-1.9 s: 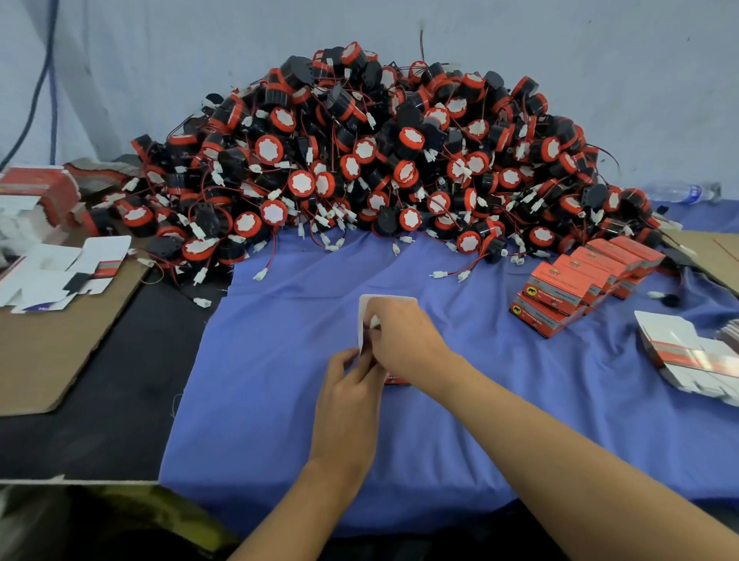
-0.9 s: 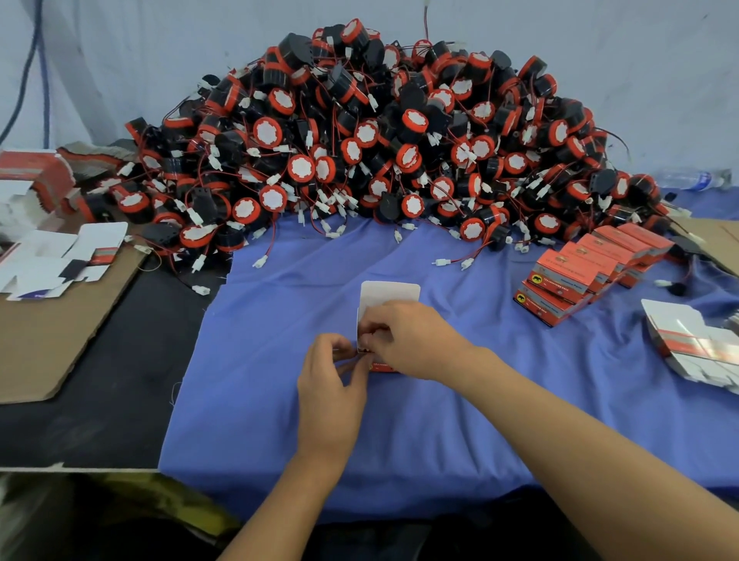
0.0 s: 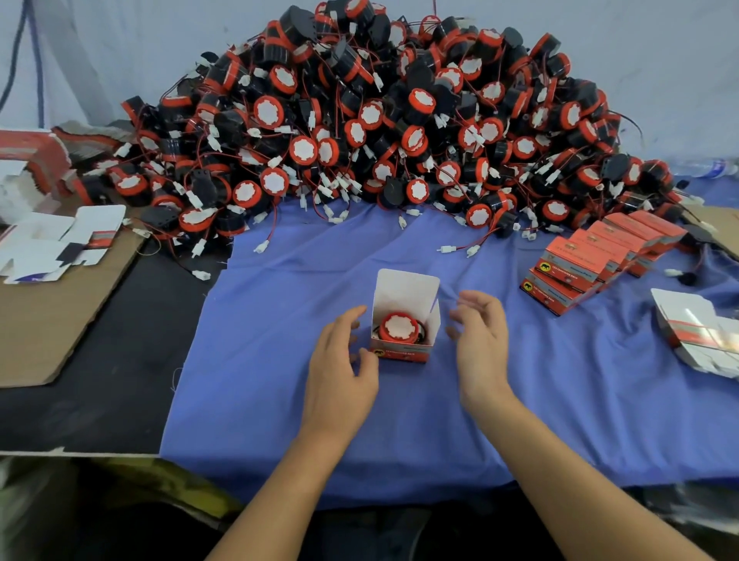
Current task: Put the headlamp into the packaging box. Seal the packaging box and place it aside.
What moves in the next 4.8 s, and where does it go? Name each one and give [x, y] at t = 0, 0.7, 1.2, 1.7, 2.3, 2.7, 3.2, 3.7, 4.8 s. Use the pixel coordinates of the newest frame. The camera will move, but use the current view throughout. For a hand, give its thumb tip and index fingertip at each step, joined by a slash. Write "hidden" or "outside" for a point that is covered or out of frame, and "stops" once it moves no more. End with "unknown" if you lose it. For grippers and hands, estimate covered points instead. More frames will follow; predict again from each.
red packaging box: [403, 332] [390, 341] [388, 342] [389, 338] [381, 336] [379, 327] [390, 325] [563, 242] [572, 239]
red and white packaging box: [700, 332] [700, 332] [700, 332] [700, 332] [700, 332] [700, 332] [700, 332] [700, 332] [732, 334]
left hand: [360, 352]/[366, 310] [372, 344]/[367, 314] [360, 350]/[367, 313] [372, 342]/[382, 319] [362, 355]/[369, 328] [360, 382]/[365, 343] [371, 349]/[364, 317] [526, 271]/[540, 229] [670, 344]/[678, 339]
right hand: [460, 310]/[456, 295] [423, 332]/[407, 319] [416, 345]/[404, 325] [408, 342]/[397, 314] [405, 347]/[397, 323] [395, 356]/[385, 327] [404, 341]/[415, 308] [578, 280]/[611, 240] [685, 353]/[715, 337]

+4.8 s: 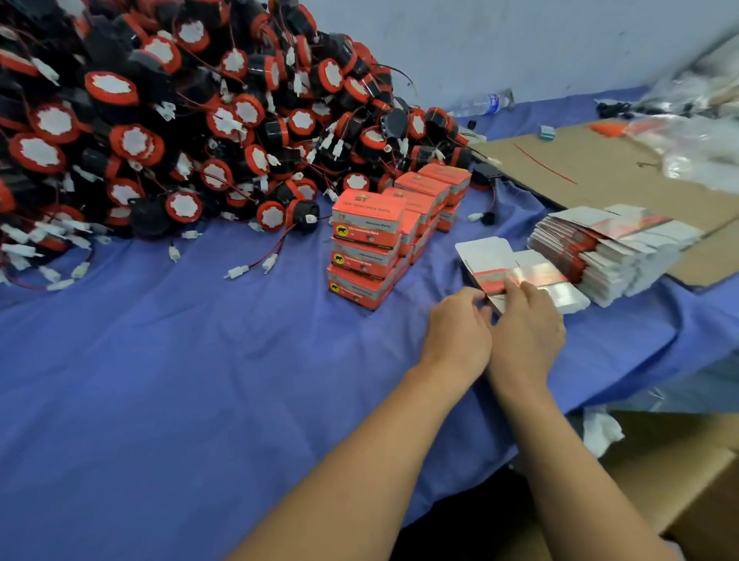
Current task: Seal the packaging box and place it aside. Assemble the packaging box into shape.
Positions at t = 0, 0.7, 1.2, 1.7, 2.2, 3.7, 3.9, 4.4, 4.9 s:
red and white packaging box: [520, 278] [507, 271] [478, 272] [267, 403] [70, 429] [0, 485] outside [14, 508] [39, 470]
left hand: [476, 306]/[483, 295] [474, 292]/[477, 291] [437, 301]/[444, 276] [194, 442]/[203, 408] [26, 478]/[12, 461] outside/[16, 444] outside/[34, 460] [9, 530]/outside [78, 473]/[15, 429]
right hand: [493, 308]/[513, 280] [509, 325]/[575, 262] [516, 322]/[532, 265] [383, 392]/[378, 353] [170, 392]/[192, 333] [110, 440]/[110, 384] [95, 454]/[88, 398] [133, 471]/[124, 409] [145, 427]/[143, 379]

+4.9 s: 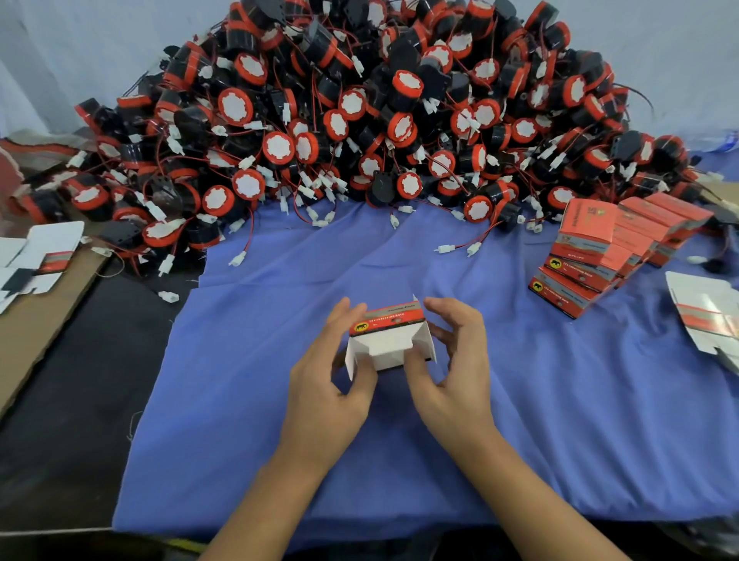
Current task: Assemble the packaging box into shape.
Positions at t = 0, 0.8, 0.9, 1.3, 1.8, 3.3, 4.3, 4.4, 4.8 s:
red and white packaging box: [388, 335] [390, 325] [390, 327] [391, 332] [385, 338] [399, 329] [394, 361] [395, 362] [403, 363]
left hand: [366, 352]/[366, 305] [354, 337]/[359, 330] [355, 336]/[356, 313] [363, 340]/[372, 312] [350, 345]/[368, 323] [361, 286]/[384, 265] [390, 340]/[405, 297] [391, 340]/[409, 299] [393, 348]/[423, 298]
right hand: [417, 338]/[430, 303] [409, 336]/[417, 297] [408, 338]/[418, 299] [405, 338]/[418, 306] [395, 351]/[412, 323] [427, 297]/[400, 298] [402, 336]/[395, 311] [402, 337]/[397, 314] [408, 341]/[399, 325]

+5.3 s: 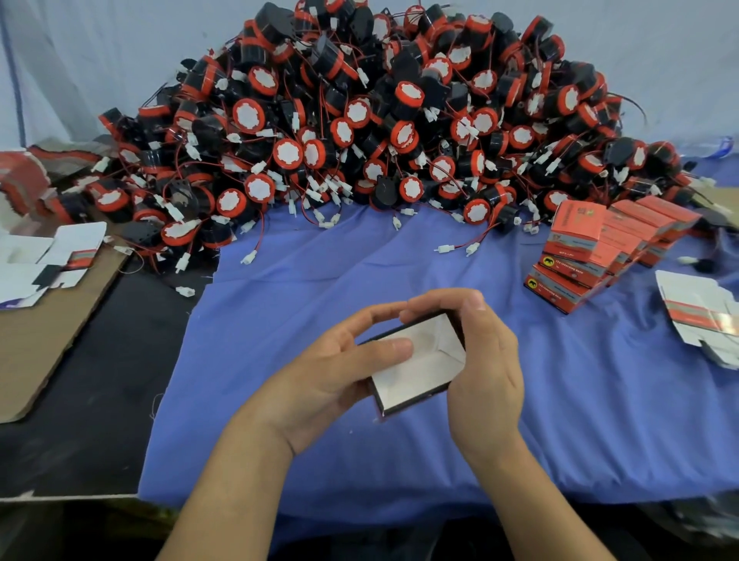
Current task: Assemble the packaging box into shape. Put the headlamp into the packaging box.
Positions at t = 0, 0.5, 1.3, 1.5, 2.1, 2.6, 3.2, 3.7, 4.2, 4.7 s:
red and white packaging box: [416, 362] [396, 342] [397, 349] stops
red and black headlamp: [386, 193] [386, 193] [386, 193] [386, 193] [386, 193] [386, 193] [386, 193] [381, 195] [377, 201] [384, 216]
left hand: [412, 347]/[420, 313] [416, 428]/[436, 282] [387, 378]/[351, 323] [370, 349]/[355, 338] [343, 365]/[374, 328] [353, 365]/[370, 319] [352, 248]/[357, 220] [381, 220]/[371, 191] [374, 218]/[376, 201] [396, 226]/[373, 191]
right hand: [466, 299]/[412, 314] [415, 347]/[397, 318] [392, 383]/[400, 333] [430, 340]/[418, 319] [447, 356]/[419, 328] [440, 354]/[415, 323] [436, 254]/[429, 230] [387, 213]/[395, 183] [378, 201]/[383, 201] [414, 217]/[403, 221]

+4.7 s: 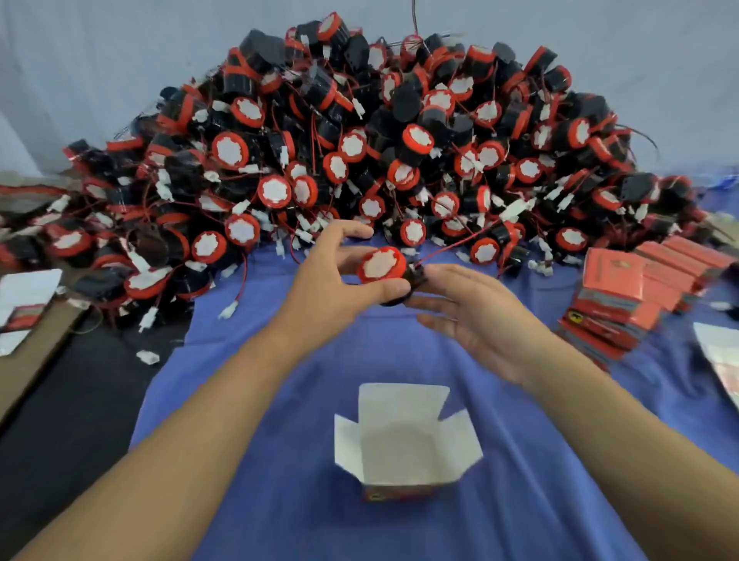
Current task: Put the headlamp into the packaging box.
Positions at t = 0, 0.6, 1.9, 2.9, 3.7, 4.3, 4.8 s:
red and black headlamp: [388, 273] [402, 415] [399, 455] hidden hidden [410, 467] [401, 449]
left hand: [403, 287]/[374, 242] [432, 465]/[416, 382] [409, 465]/[407, 440] [388, 484]/[396, 461] [386, 485]/[341, 447] [385, 483]/[350, 457] [399, 485]/[356, 446]
right hand: [424, 273]/[410, 275] [491, 337]/[469, 347] [431, 416]/[430, 425] [375, 435]/[380, 439] [354, 457]/[348, 452] [368, 464]/[376, 479] [393, 456]/[398, 442]

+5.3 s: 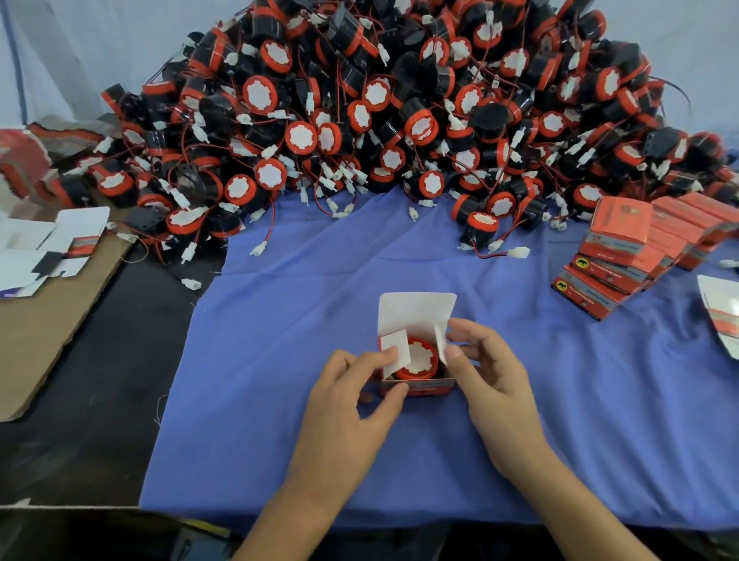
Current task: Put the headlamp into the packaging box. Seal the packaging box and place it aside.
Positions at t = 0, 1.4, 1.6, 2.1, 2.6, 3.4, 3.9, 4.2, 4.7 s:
red and white packaging box: [416, 354] [412, 362] [407, 369] [397, 364] [398, 364] [399, 362] [402, 359] [448, 342] [621, 325]
left hand: [401, 387]/[399, 354] [410, 380]/[397, 347] [398, 371]/[392, 350] [371, 382]/[383, 359] [376, 378]/[385, 363] [389, 385]/[387, 378] [383, 393]/[392, 365] [423, 376]/[423, 336] [586, 351]/[602, 313]
right hand: [451, 347]/[446, 327] [438, 364]/[426, 334] [437, 356]/[424, 336] [428, 368]/[421, 349] [429, 364]/[422, 352] [430, 388]/[423, 384] [430, 379]/[425, 352] [483, 362]/[481, 336] [628, 350]/[623, 330]

